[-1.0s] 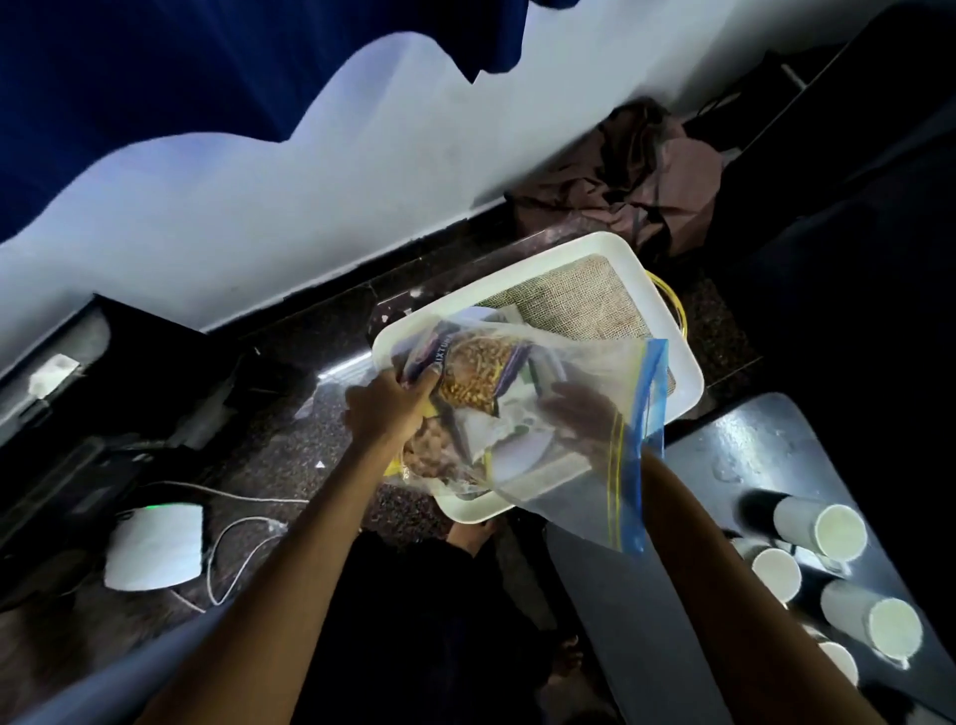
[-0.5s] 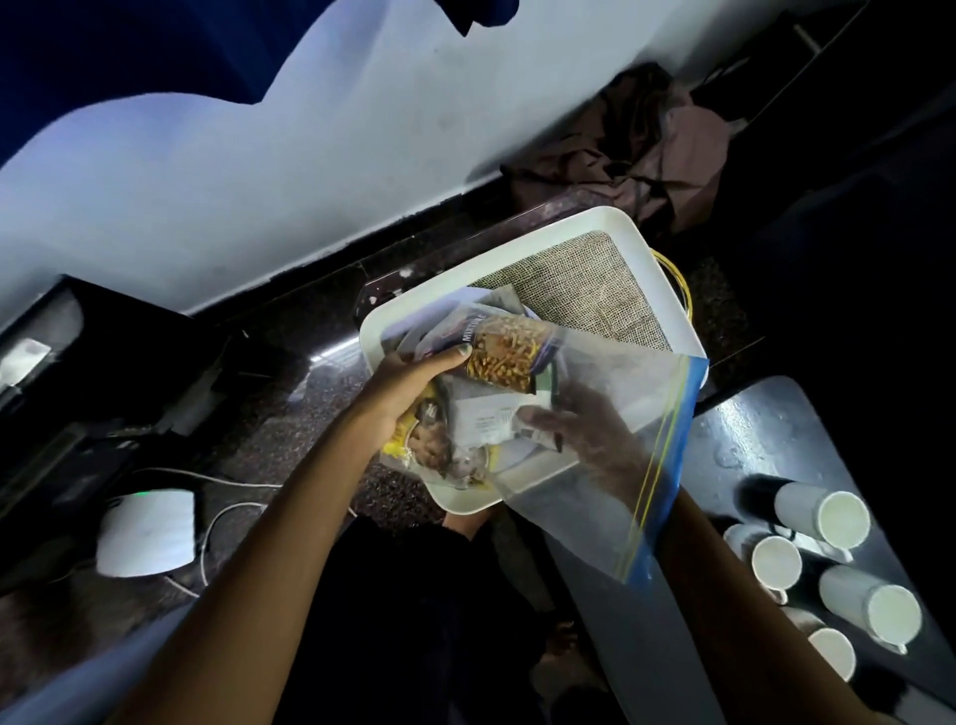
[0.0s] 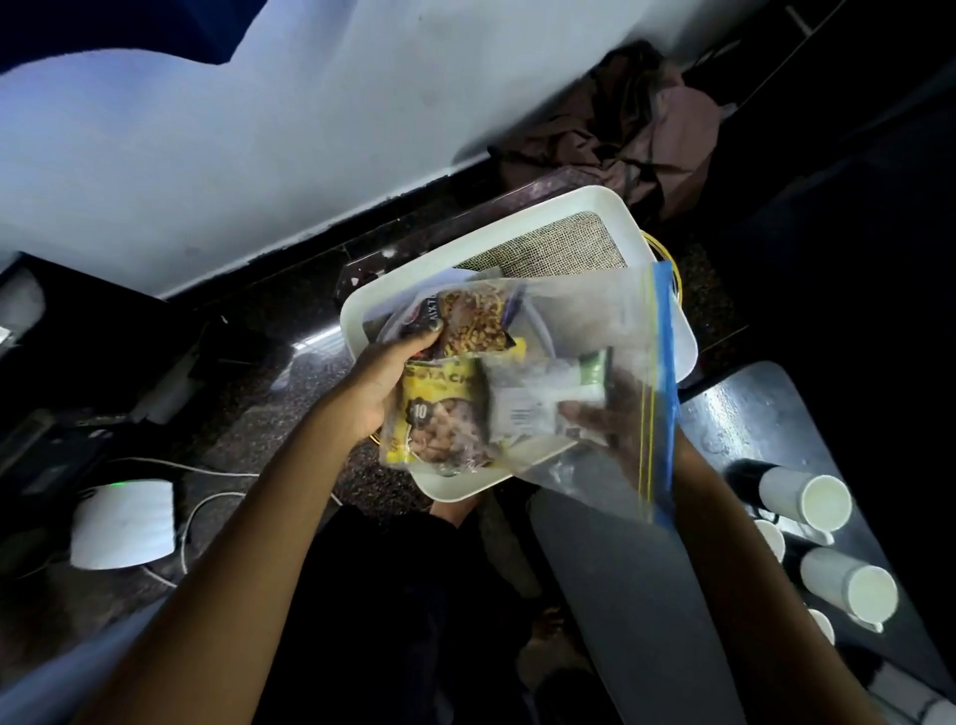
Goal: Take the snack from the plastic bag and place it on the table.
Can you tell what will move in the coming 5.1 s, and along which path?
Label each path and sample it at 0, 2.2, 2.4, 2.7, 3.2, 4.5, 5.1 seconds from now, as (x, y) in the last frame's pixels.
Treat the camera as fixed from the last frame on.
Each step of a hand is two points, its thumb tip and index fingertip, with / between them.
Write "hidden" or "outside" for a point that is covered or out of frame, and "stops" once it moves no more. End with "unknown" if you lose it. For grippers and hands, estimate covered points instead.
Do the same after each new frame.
clear zip bag with blue seal: (530, 386) (505, 409) (466, 385) (433, 359) (435, 364) hidden (470, 393)
green snack packet: (550, 398) (637, 339) stops
dark Mixture snack packet: (463, 321) hidden (568, 355) (660, 278) (574, 256) (569, 250) (569, 250)
yellow Zoff soya chunks packet: (441, 411) (406, 428) (396, 416) (371, 415) (371, 414) hidden (415, 422)
left hand: (444, 330)/(443, 324) (374, 333)/(392, 367) (327, 333)/(350, 354) (283, 355)/(308, 363) (289, 350)/(315, 365) unknown

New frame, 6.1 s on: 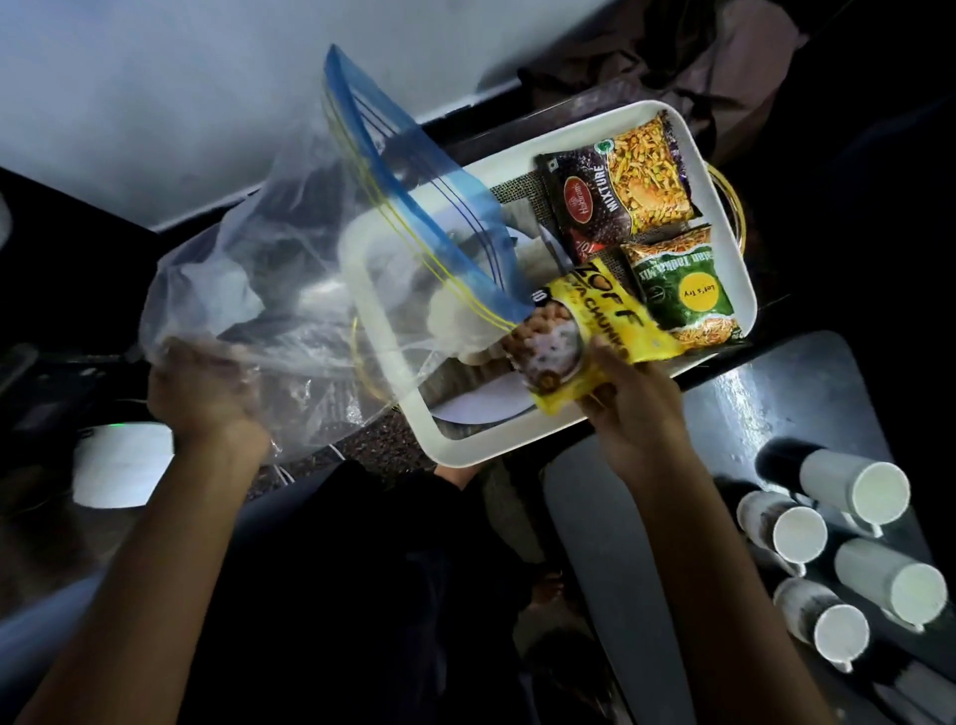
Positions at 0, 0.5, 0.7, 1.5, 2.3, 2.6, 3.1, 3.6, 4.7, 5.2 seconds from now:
clear zip bag with blue seal: (329, 277) (374, 287) (404, 298) (681, 334) (880, 526) outside outside outside outside outside
left hand: (181, 343)/(207, 344) (203, 331)/(229, 327) (215, 329)/(248, 327) (861, 492)/(928, 371) outside unknown
right hand: (586, 344)/(597, 322) (509, 391)/(545, 338) (522, 384)/(563, 351) (851, 342)/(821, 283) unknown

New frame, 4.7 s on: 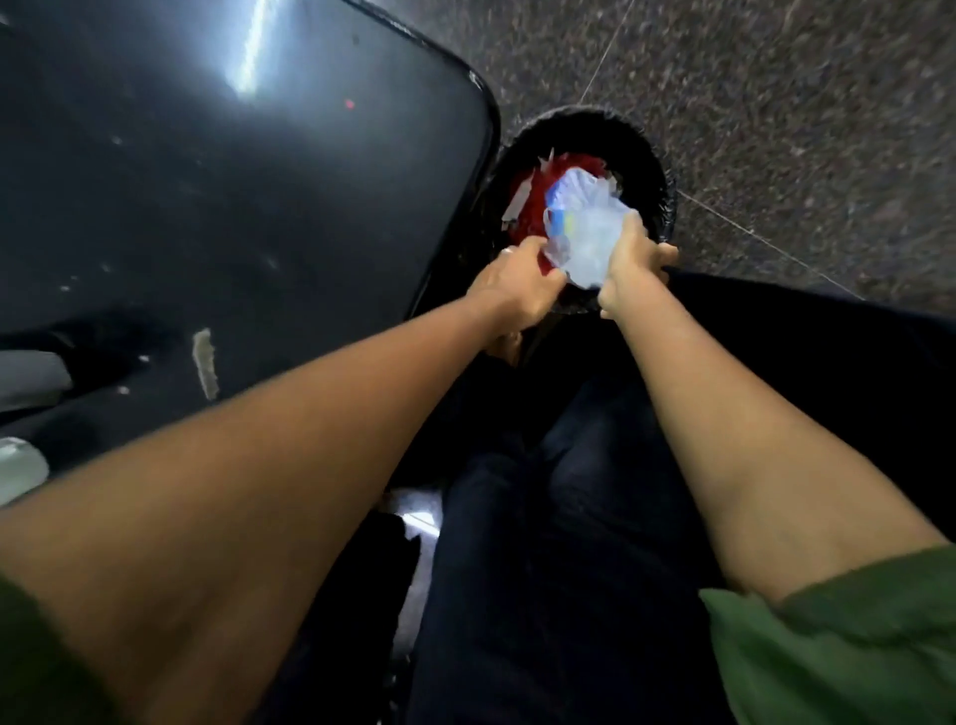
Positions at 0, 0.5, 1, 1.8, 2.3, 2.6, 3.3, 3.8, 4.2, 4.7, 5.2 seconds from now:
clear zip bag with blue seal: (587, 227) (542, 225) stops
yellow Zoff soya chunks packet: outside outside outside outside outside outside outside outside outside (148, 618) (140, 620)
left hand: (560, 269)/(540, 240) (551, 266)/(527, 219) (391, 266)/(365, 183) outside outside outside outside outside outside (149, 642)/(117, 639) (176, 624)/(115, 629)
right hand: (629, 211)/(651, 249) (609, 240)/(637, 237) (490, 226)/(512, 169) (32, 629)/outside outside outside outside outside outside/(79, 711) (159, 617)/(152, 578) (181, 629)/(129, 618)

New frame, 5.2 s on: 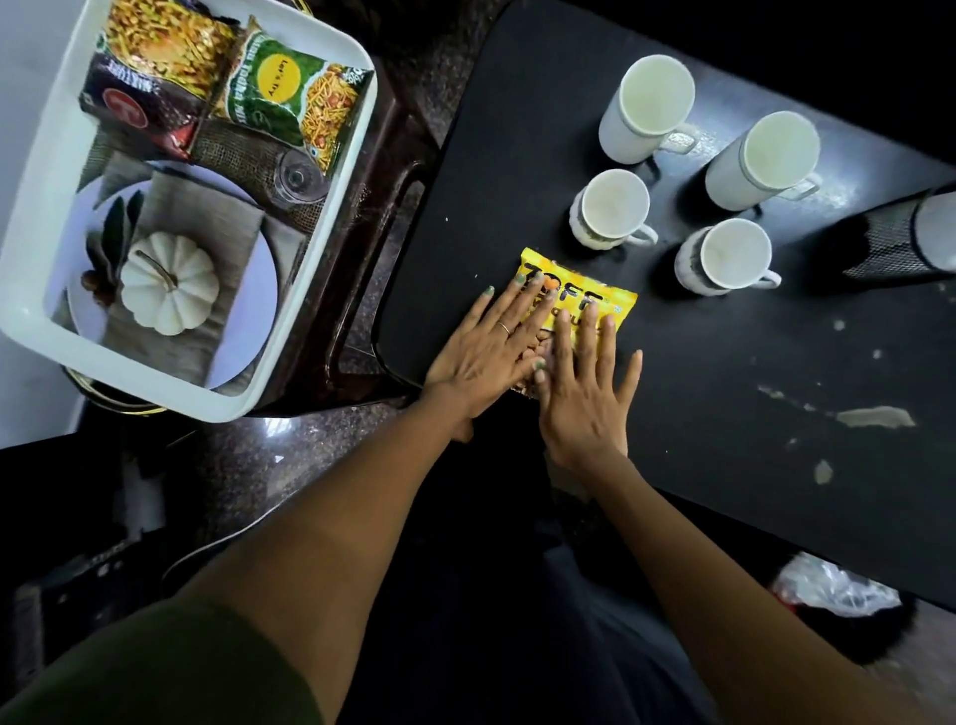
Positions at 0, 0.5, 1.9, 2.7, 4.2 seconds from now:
green snack packet: (290, 91) (290, 91) (278, 153) (590, 307) (639, 358)
yellow Zoff soya chunks packet: (565, 321) (563, 311) (542, 328) stops
left hand: (541, 350)/(545, 286) (532, 344)/(543, 279) (298, 155)/(296, 153) (557, 279)/(562, 264) (511, 306)/(514, 263)
right hand: (547, 365)/(573, 313) (536, 360)/(565, 311) (286, 210)/(329, 156) (586, 288)/(589, 281) (657, 348)/(682, 334)

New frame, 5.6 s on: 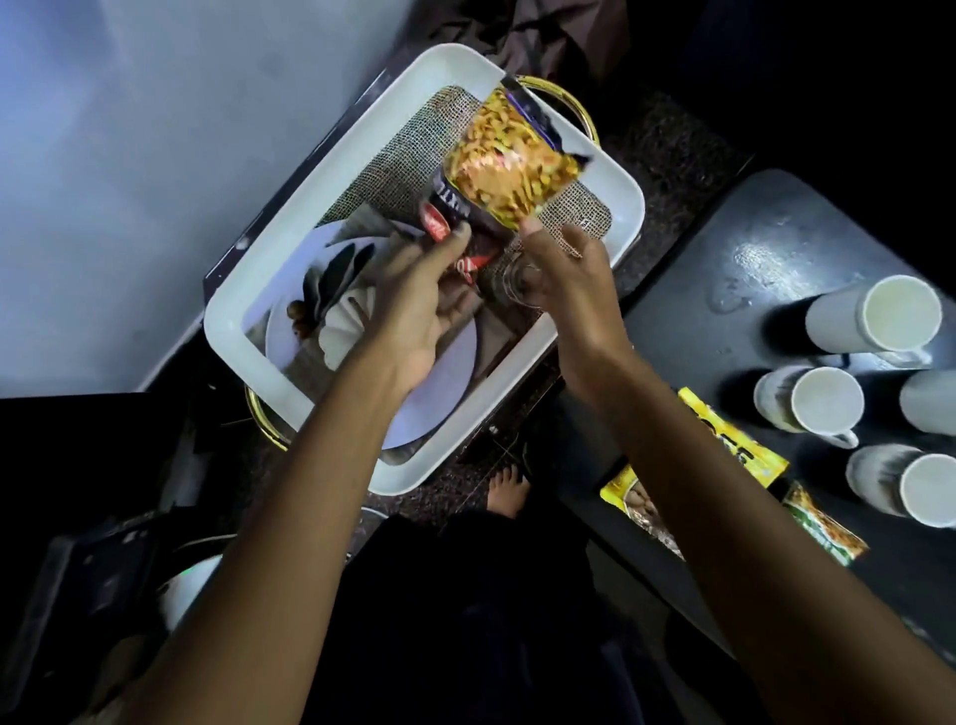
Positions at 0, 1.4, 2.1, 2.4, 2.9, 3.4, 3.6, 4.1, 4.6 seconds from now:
green snack packet: (822, 526) (822, 526) (822, 526) (822, 526) (822, 526) (822, 526) (822, 526) (789, 557) (790, 552)
dark Mixture snack packet: (500, 176) outside (944, 671) (934, 658) outside outside outside (909, 634) (903, 641)
left hand: (466, 231)/(469, 234) (944, 588)/(925, 567) (825, 589)/(841, 529) (808, 585)/(826, 524) (743, 524)/(750, 465) (734, 505)/(741, 445) (781, 553)/(801, 493) (790, 567)/(799, 503) (746, 541)/(745, 473)
right hand: (524, 228)/(551, 228) outside/(931, 651) (894, 636)/(925, 600) (867, 586)/(903, 563) (770, 559)/(818, 518) (782, 550)/(839, 514) (898, 598)/outside (841, 591)/(893, 569) (765, 565)/(820, 526)

